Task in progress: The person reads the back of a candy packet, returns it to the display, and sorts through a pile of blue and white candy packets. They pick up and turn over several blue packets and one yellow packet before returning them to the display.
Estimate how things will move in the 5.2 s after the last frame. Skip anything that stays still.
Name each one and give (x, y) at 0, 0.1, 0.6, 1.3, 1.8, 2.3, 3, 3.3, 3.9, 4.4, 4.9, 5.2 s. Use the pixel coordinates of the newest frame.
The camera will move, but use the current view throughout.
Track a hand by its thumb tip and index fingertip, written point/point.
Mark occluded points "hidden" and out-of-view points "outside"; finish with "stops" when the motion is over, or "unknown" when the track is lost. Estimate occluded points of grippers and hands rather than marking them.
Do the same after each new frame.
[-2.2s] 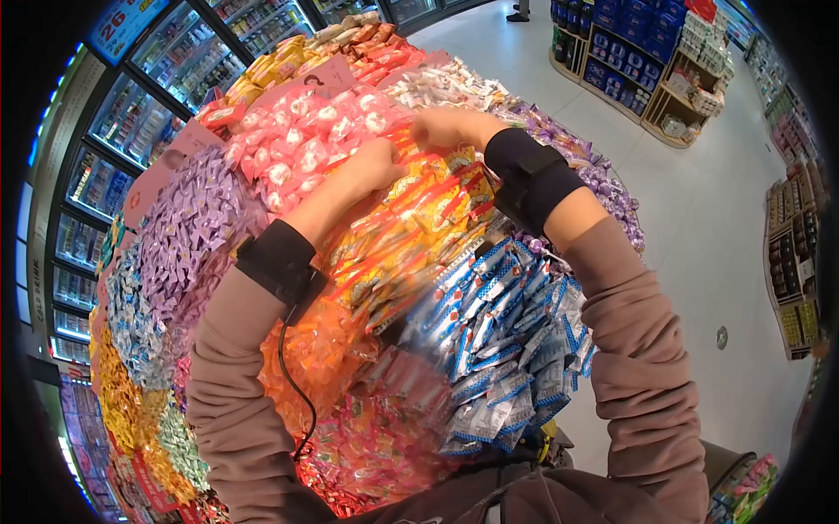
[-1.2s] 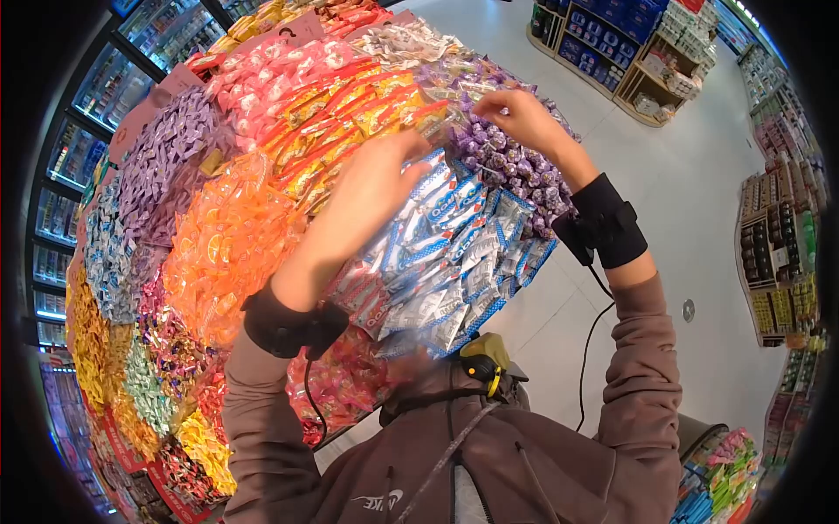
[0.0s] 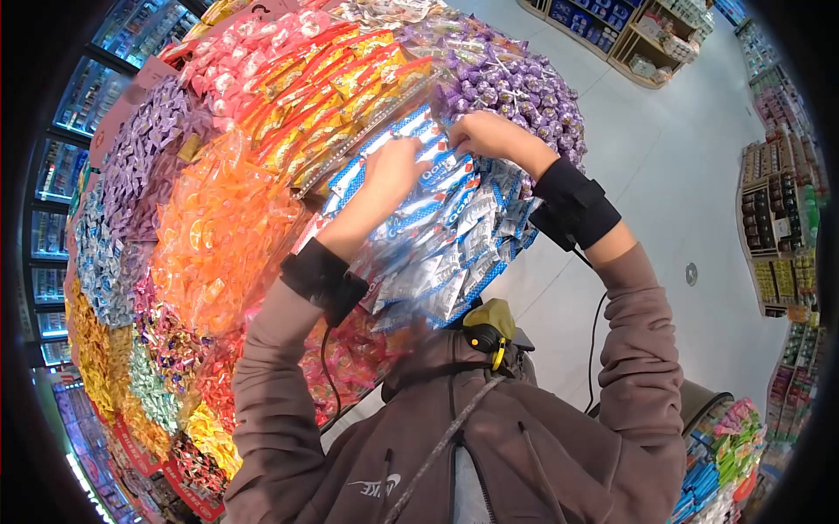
blue and white QQ candy packet: (502, 181) (502, 181) (502, 181) (502, 181) (502, 181) (502, 181) (502, 181) (502, 181) (506, 173) (521, 140) (462, 153) (434, 172)
left hand: (430, 160)/(419, 152) (436, 161)/(427, 157) (438, 178)/(434, 173) (434, 171)/(428, 164) (434, 179)/(425, 162) (439, 177)/(430, 166) (451, 189)/(447, 182) (452, 182)/(440, 182) (437, 169)/(433, 162) (443, 192)/(441, 170) (455, 187)/(447, 148) (411, 186)/(420, 175)
right hand: (465, 153)/(454, 145) (466, 152)/(456, 145) (482, 159)/(463, 158) (474, 157)/(454, 158) (465, 148)/(450, 147) (493, 129)/(483, 125) (473, 155)/(468, 151) (468, 152)/(464, 147) (533, 151)/(539, 148) (543, 131)/(550, 136) (479, 135)/(485, 150) (485, 139)/(494, 137)

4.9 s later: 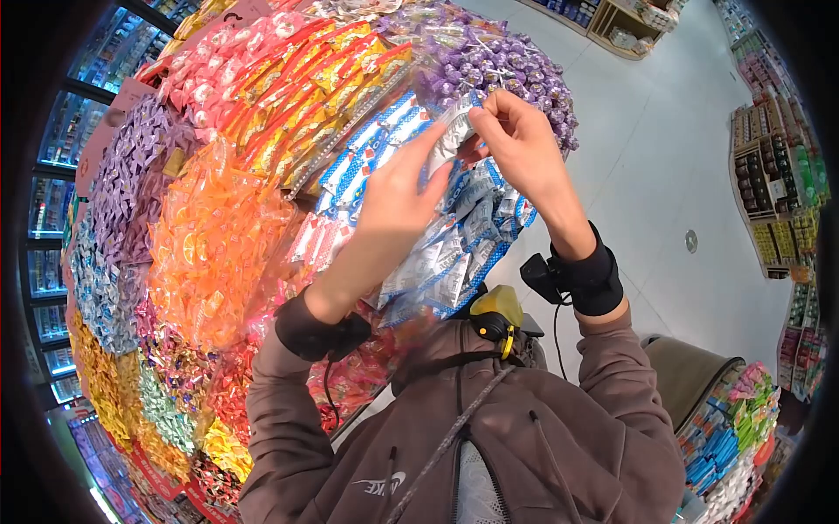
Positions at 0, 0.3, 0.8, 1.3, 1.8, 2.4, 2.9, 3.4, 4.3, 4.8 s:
blue and white QQ candy packet: (454, 134) (425, 154) (433, 168) (444, 178) (455, 193) (453, 198) (457, 187) (481, 140) (452, 143) (467, 140)
left hand: (450, 169)/(438, 130) (404, 172)/(413, 161) (413, 199)/(427, 199) (420, 210)/(430, 214) (430, 222)/(437, 228) (424, 226)/(434, 230) (414, 242)/(422, 236) (380, 225)/(367, 208) (395, 201)/(395, 197) (376, 196)/(371, 198)
right hand: (470, 112)/(477, 128) (476, 116)/(485, 114) (469, 138)/(466, 147) (468, 135)/(465, 142) (457, 146)/(460, 154) (458, 152)/(459, 159) (490, 168)/(485, 165) (525, 126)/(519, 124) (496, 127)/(491, 123) (509, 128)/(504, 124)

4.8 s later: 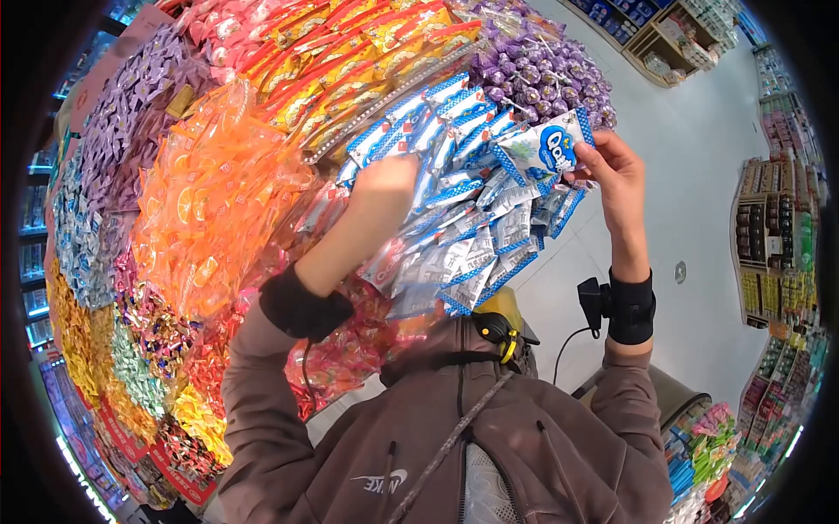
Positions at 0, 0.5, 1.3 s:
blue and white QQ candy packet: (544, 149) (447, 124) (397, 124)
right hand: (579, 145)/(573, 138) (476, 111)/(475, 102) (419, 116)/(418, 104)

